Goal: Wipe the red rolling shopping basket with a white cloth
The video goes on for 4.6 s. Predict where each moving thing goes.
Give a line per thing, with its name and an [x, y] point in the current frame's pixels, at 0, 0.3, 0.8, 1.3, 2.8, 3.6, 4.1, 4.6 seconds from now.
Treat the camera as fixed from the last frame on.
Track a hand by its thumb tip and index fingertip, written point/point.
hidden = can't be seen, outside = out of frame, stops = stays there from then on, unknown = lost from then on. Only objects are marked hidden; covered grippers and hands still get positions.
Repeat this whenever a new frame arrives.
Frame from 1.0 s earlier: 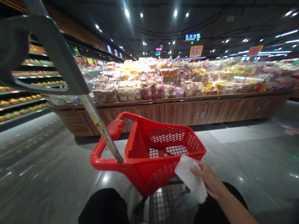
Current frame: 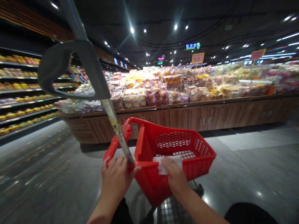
red rolling shopping basket: [164, 156] [163, 151] [162, 149] [162, 149] [160, 147] [162, 148] [160, 148] [157, 151]
white cloth: [167, 164] [156, 157] [154, 156] [160, 156] [148, 153] [150, 155] [147, 154] [182, 162]
left hand: [138, 167]/[130, 164] [138, 161]/[132, 158] [133, 157]/[129, 154] [134, 158]/[129, 155] [131, 154]/[127, 151] [145, 152]/[144, 153] [142, 150]/[140, 155] [138, 149]/[137, 153]
right hand: [172, 173]/[160, 159] [166, 166]/[156, 154] [159, 168]/[149, 156] [156, 160]/[152, 151] [145, 156]/[139, 152] [151, 157]/[146, 153] [147, 155]/[141, 152] [185, 163]/[177, 156]

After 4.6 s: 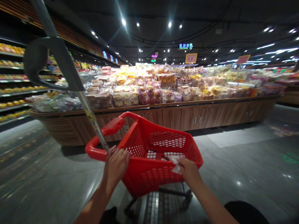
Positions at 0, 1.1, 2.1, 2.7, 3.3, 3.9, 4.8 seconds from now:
red rolling shopping basket: [150, 154] [151, 155] [146, 151] [147, 146] [148, 144] [148, 144] [143, 146]
white cloth: [177, 165] [190, 172] [189, 173] [177, 174] [170, 166] [177, 159] [163, 169]
left hand: [130, 154]/[128, 158] [130, 153]/[127, 155] [162, 166]/[161, 172] [170, 169]/[171, 170] [161, 165]/[163, 168] [158, 166]/[161, 170] [160, 179]/[161, 179]
right hand: [180, 166]/[172, 159] [194, 171]/[185, 166] [195, 174]/[189, 167] [177, 179]/[173, 177] [174, 170]/[169, 169] [181, 162]/[176, 159] [167, 174]/[160, 171]

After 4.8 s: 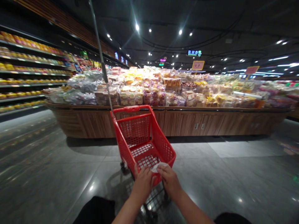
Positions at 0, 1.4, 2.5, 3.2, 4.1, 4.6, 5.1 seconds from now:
red rolling shopping basket: [143, 143] [145, 145] [149, 145] [148, 145] [151, 148] stops
white cloth: [159, 167] [160, 170] [167, 168] [162, 170] [160, 167] [156, 165] [160, 155]
left hand: [155, 176]/[156, 176] [150, 179]/[151, 183] [162, 174]/[162, 175] [156, 175]/[155, 178] [151, 177]/[150, 179] [149, 185]/[143, 182] [144, 185]/[137, 183]
right hand: [162, 173]/[156, 168] [165, 176]/[157, 171] [170, 178]/[163, 173] [167, 175]/[161, 175] [163, 173]/[157, 173] [159, 173]/[152, 170] [162, 164]/[156, 158]

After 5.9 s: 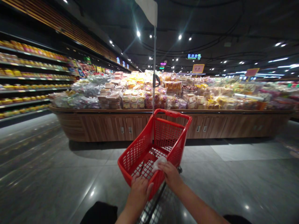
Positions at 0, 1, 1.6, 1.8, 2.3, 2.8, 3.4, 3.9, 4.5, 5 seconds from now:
white cloth: [159, 164] [161, 157] [160, 157] [167, 152] [174, 151] [168, 152] [172, 149] [178, 146] [173, 148] [184, 141]
left hand: [151, 183]/[150, 187] [141, 183]/[140, 187] [148, 170]/[146, 174] [145, 170]/[142, 176] [144, 170]/[141, 176] [144, 170]/[141, 174] [143, 169]/[140, 174] [142, 169]/[140, 174] [137, 166]/[135, 171] [136, 165]/[133, 171]
right hand: [162, 171]/[156, 166] [165, 162]/[158, 158] [159, 167]/[155, 159] [174, 156]/[167, 152] [174, 154]/[171, 149] [170, 156]/[165, 151] [173, 154]/[168, 149] [178, 150]/[173, 145] [176, 151]/[171, 145] [187, 142]/[182, 140]

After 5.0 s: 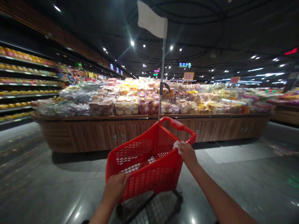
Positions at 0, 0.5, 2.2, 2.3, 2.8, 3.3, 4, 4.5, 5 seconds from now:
white cloth: [178, 147] [159, 159] [175, 152] [172, 152] [174, 150] [172, 157] [188, 160] [182, 161] [182, 146]
left hand: [129, 175]/[126, 182] [154, 162]/[151, 165] [157, 160]/[153, 162] [162, 159]/[158, 161] [161, 158]/[157, 161] [155, 159]/[151, 162] [151, 159]/[147, 164] [149, 159]/[146, 163] [148, 160]/[148, 156]
right hand: [180, 148]/[175, 145] [164, 160]/[157, 157] [181, 150]/[177, 151] [177, 149]/[176, 152] [183, 147]/[181, 150] [177, 158]/[173, 159] [193, 166]/[187, 160] [189, 166]/[181, 160] [189, 151]/[184, 144]

